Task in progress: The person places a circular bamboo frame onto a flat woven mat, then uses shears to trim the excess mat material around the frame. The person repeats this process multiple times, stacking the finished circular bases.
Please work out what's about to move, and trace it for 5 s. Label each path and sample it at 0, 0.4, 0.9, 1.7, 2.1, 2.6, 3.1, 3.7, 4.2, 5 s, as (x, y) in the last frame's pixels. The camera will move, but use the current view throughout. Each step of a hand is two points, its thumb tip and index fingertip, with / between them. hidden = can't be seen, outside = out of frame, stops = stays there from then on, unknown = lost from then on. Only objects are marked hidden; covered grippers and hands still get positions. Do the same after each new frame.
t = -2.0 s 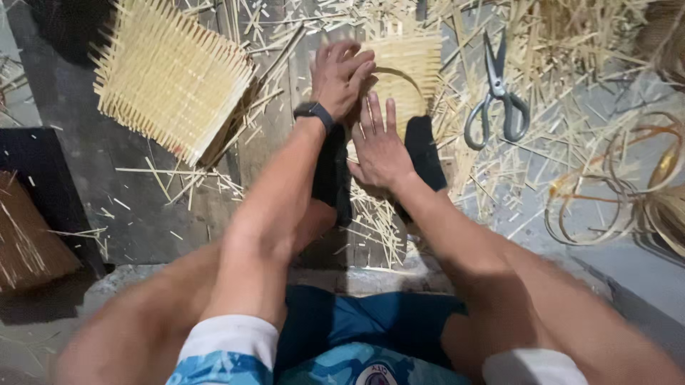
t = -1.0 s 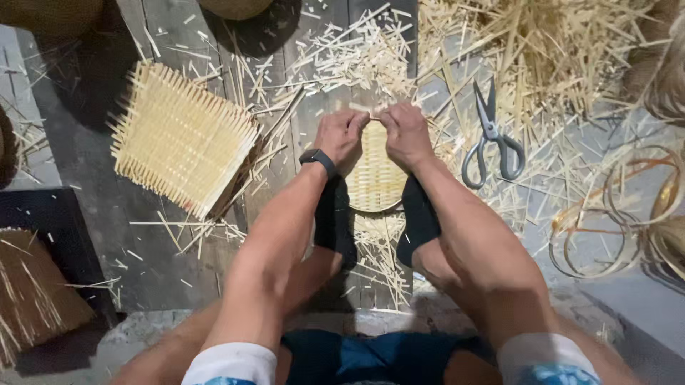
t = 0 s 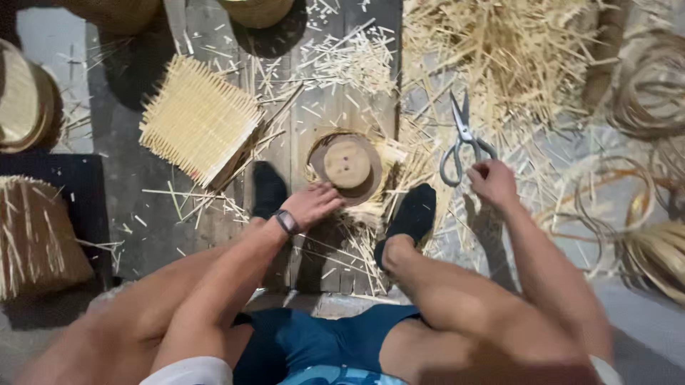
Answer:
grey metal shears: (464, 135) (458, 136) (440, 174) (422, 137) (406, 145) (411, 145) (412, 141) (398, 126) (400, 134) (390, 124)
round wooden mold with knob: (347, 167) (342, 159) (353, 153) (359, 152) (367, 156) (355, 155) (354, 154) (355, 152) (354, 156) (357, 158)
woven bamboo mat with round rim: (353, 173) (347, 159) (355, 155) (362, 152) (365, 155) (354, 154) stops
left hand: (321, 209)/(340, 200) (368, 165)/(332, 133) (370, 177)/(357, 129) (377, 176)/(360, 131) (378, 176)/(369, 133) (371, 183)/(366, 135) (369, 182)/(353, 130) (371, 181)/(368, 133) (366, 188)/(374, 142) (370, 186)/(373, 141)
right hand: (468, 171)/(476, 167) (457, 172)/(473, 157) (435, 192)/(455, 187) (429, 158)/(442, 141) (414, 165)/(430, 151) (423, 157)/(435, 150) (418, 158)/(438, 150) (420, 149)/(424, 133) (420, 153)/(426, 144) (414, 164)/(429, 139)

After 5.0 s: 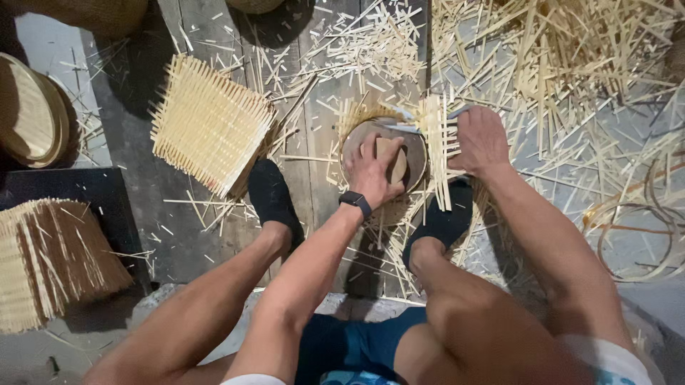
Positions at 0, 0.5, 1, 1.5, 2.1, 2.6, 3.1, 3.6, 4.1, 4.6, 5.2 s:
grey metal shears: (420, 121) (416, 125) (409, 124) (417, 130) (433, 125) (566, 113) stops
round wooden mold with knob: (383, 158) (384, 160) (378, 161) (381, 166) (382, 172) (388, 163) (393, 163) (392, 164) (394, 162) (390, 147) (405, 153)
woven bamboo mat with round rim: (383, 156) (384, 158) (378, 162) (381, 166) (382, 174) (388, 162) (393, 163) (393, 163) (396, 162) (391, 145) (388, 139)
left hand: (399, 189)/(401, 139) (385, 197)/(409, 153) (394, 186)/(398, 143) (385, 198)/(408, 164) (376, 204)/(408, 179) (387, 137)/(356, 116) (392, 132)/(383, 119) (353, 153)/(351, 155) (355, 163)/(354, 161) (373, 180)/(375, 178) (381, 158)/(376, 133)
right hand: (451, 158)/(470, 128) (452, 141)/(463, 123) (456, 141)/(467, 126) (467, 141)/(471, 127) (483, 145)/(482, 136) (506, 144)/(524, 136) (425, 144)/(431, 142) (434, 172)/(437, 170) (436, 168)/(437, 168) (419, 170)/(420, 174) (398, 159)/(417, 134)

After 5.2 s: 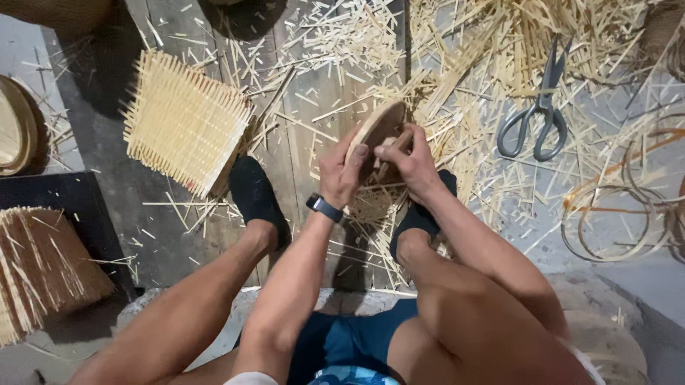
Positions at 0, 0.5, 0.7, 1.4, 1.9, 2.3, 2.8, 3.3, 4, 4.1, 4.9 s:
round wooden mold with knob: (387, 144) (474, 151) (461, 159) (460, 170) (464, 176) (452, 175) (448, 177) stops
woven bamboo mat with round rim: (370, 130) (351, 137) (343, 138) outside outside outside outside outside (287, 10) (291, 11) outside
left hand: (363, 150)/(358, 125) (333, 123)/(322, 115) (397, 151)/(367, 129) (295, 77)/(303, 62) outside outside outside (327, 42)/(328, 16) (274, 63)/(280, 52) (275, 66)/(281, 52) outside
right hand: (380, 151)/(399, 126) (509, 151)/(478, 132) (492, 160)/(469, 143) (489, 171)/(470, 153) (493, 177)/(477, 158) (481, 174)/(465, 157) (477, 178)/(462, 160) (473, 181)/(457, 162) (474, 182)/(458, 165) stops

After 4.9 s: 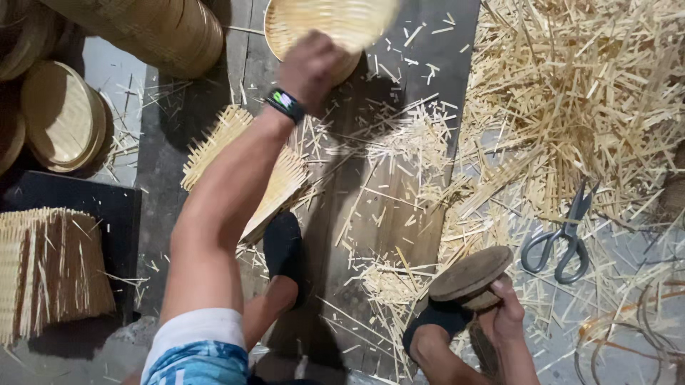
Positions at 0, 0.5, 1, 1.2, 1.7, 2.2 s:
round wooden mold with knob: (471, 277) (470, 277) (443, 248) (404, 225) (395, 217) hidden
woven bamboo mat with round rim: (345, 15) (309, 19) (308, 32) (308, 32) (308, 32) hidden
square woven bamboo mat: (242, 171) (242, 171) (242, 171) (242, 171) (246, 156) (391, 222)
left hand: (336, 59)/(345, 55) (310, 66)/(325, 61) (319, 95)/(315, 61) (288, 202)/(267, 151) (274, 168)/(270, 168) (363, 242)/(346, 220)
right hand: (498, 283)/(481, 266) (496, 282)/(480, 265) (474, 253)/(458, 241) (432, 238)/(424, 228) (430, 246)/(421, 250) (422, 243)/(426, 242)

